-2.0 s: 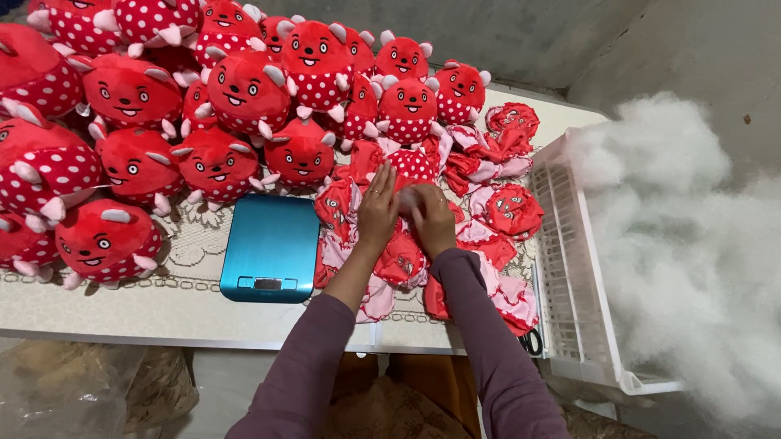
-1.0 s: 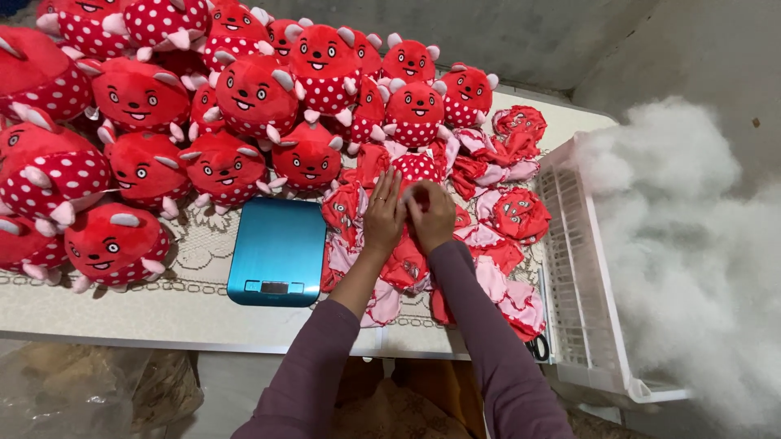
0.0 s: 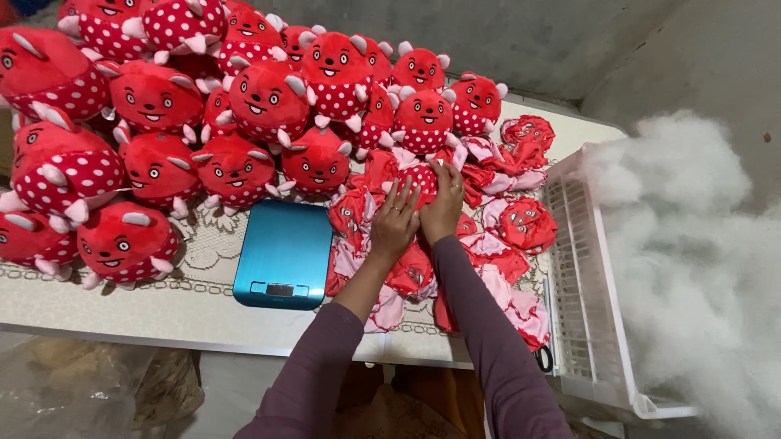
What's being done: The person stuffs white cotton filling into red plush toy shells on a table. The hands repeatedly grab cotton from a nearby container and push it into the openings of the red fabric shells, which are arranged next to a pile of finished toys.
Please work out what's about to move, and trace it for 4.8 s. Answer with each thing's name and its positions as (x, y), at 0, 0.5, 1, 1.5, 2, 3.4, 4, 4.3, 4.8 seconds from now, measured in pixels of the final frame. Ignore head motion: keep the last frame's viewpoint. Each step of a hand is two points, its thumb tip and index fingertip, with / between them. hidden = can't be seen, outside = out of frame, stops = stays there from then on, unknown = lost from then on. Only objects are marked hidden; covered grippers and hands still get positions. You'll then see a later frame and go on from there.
left hand: (416, 209)/(421, 187) (416, 224)/(428, 186) (404, 208)/(418, 182) (408, 209)/(420, 187) (405, 209)/(417, 182) (414, 214)/(421, 197) (411, 227)/(422, 195) (403, 222)/(413, 201) (410, 215)/(425, 193)
right hand: (423, 190)/(430, 162) (415, 198)/(417, 159) (421, 183)/(418, 167) (412, 212)/(415, 181) (430, 207)/(432, 192) (428, 211)/(428, 203) (431, 211)/(427, 198) (426, 214)/(421, 190) (425, 218)/(430, 206)

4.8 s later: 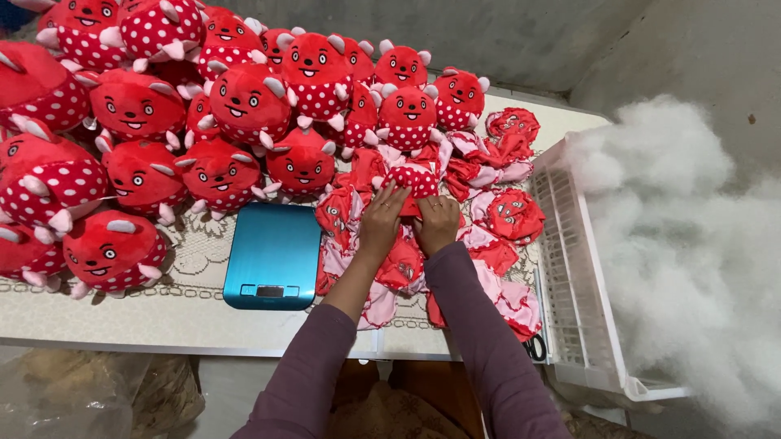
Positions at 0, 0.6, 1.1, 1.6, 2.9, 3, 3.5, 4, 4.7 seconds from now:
clump of white cotton filling: hidden hidden hidden hidden (635, 259) (634, 253) (622, 259) (616, 261) (639, 273)
left hand: (398, 211)/(412, 188) (407, 208)/(410, 189) (402, 210)/(412, 190) (396, 206)/(409, 189) (591, 303)/(637, 233) (607, 285)/(631, 220) (594, 275)/(640, 234) (604, 277)/(621, 248) (603, 305)/(656, 244)
right hand: (415, 214)/(418, 201) (419, 213)/(415, 202) (417, 208)/(417, 200) (411, 211)/(417, 194) (637, 255)/(643, 236) (636, 253)/(644, 235) (619, 289)/(639, 263) (627, 279)/(644, 260) (655, 301)/(650, 291)

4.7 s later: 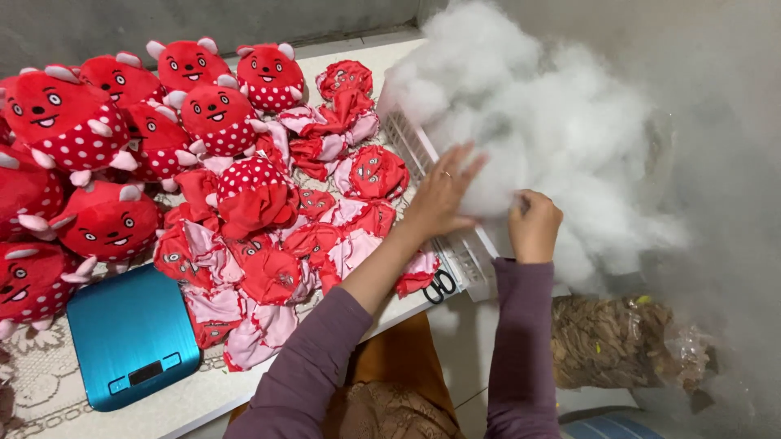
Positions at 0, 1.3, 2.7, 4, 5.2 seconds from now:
clump of white cotton filling: (493, 185) (483, 190) (366, 180) (371, 181) (372, 185)
left hand: (475, 228)/(487, 157) (464, 179)/(470, 180) (325, 207)/(313, 179) (294, 199)/(293, 178) (293, 197)/(298, 192)
right hand: (518, 202)/(512, 195) (505, 214)/(510, 166) (298, 198)/(270, 166) (321, 189)/(312, 176) (319, 186)/(317, 175)

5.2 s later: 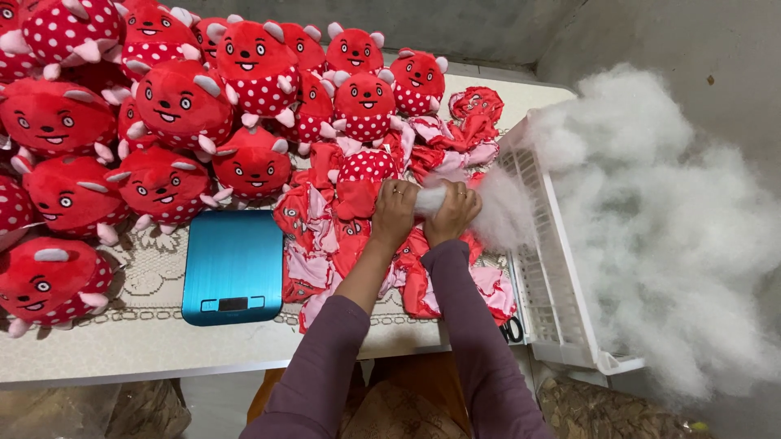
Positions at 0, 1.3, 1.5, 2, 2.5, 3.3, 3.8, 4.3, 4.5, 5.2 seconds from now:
left hand: (411, 193)/(415, 190) (410, 193)/(409, 193) (409, 193)/(408, 193) (429, 208)/(414, 184) (391, 190)/(390, 162) (355, 191)/(350, 161) (359, 194)/(357, 166) (354, 192)/(351, 163) (357, 194)/(354, 166) (363, 198)/(359, 164)
right hand: (439, 191)/(441, 181) (421, 189)/(433, 185) (422, 190)/(437, 185) (435, 203)/(440, 174) (391, 198)/(405, 162) (366, 208)/(361, 193) (377, 183)/(366, 147) (364, 198)/(361, 189) (365, 185)/(364, 155) (379, 184)/(368, 154)

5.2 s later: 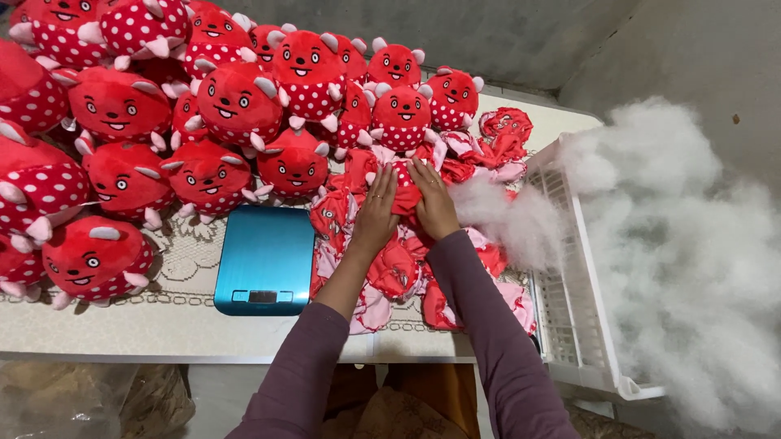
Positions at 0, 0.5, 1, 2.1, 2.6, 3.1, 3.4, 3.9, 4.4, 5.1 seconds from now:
left hand: (397, 205)/(398, 172) (405, 211)/(405, 192) (396, 203)/(394, 174) (393, 204)/(403, 182) (403, 209)/(418, 191) (449, 203)/(465, 175) (449, 199)/(450, 197) (453, 200)/(453, 193) (447, 209)/(436, 205) (405, 211)/(402, 177)
right hand: (413, 193)/(405, 163) (405, 183)/(394, 164) (404, 194)/(396, 173) (408, 182)/(404, 168) (452, 222)/(451, 177) (461, 209)/(466, 190) (460, 197)/(462, 187) (457, 194)/(462, 193) (466, 213)/(484, 179) (436, 191)/(430, 179)

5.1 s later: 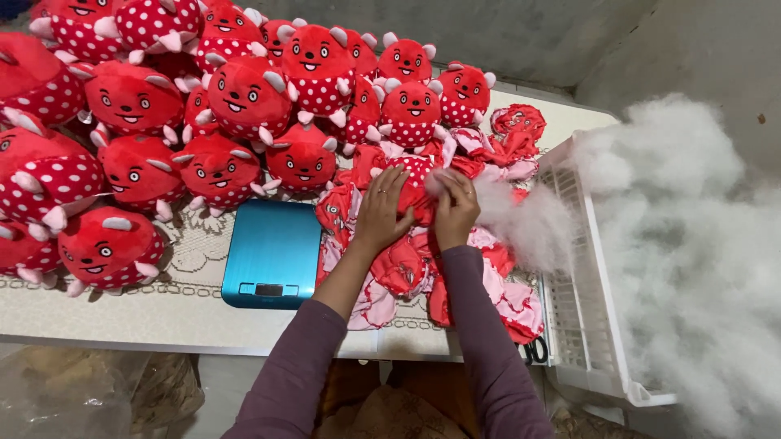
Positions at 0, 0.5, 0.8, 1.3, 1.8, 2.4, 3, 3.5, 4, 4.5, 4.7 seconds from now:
small white cotton tuft: (436, 184) (407, 208) (407, 196) hidden hidden hidden hidden hidden hidden hidden hidden
left hand: (412, 208)/(409, 174) (401, 195)/(399, 167) (400, 196)/(399, 171) (401, 201)/(405, 174) (399, 203)/(404, 174) (404, 217)/(412, 176) (390, 208)/(406, 182) stops
right hand: (443, 188)/(437, 176) (411, 209)/(406, 196) (407, 191)/(410, 170) (416, 198)/(416, 176) (409, 194)/(411, 173) (412, 206)/(413, 154) (410, 183)/(400, 156) (401, 206)/(404, 164) (405, 181)/(396, 157) (419, 200)/(401, 170) (418, 191)/(406, 157)

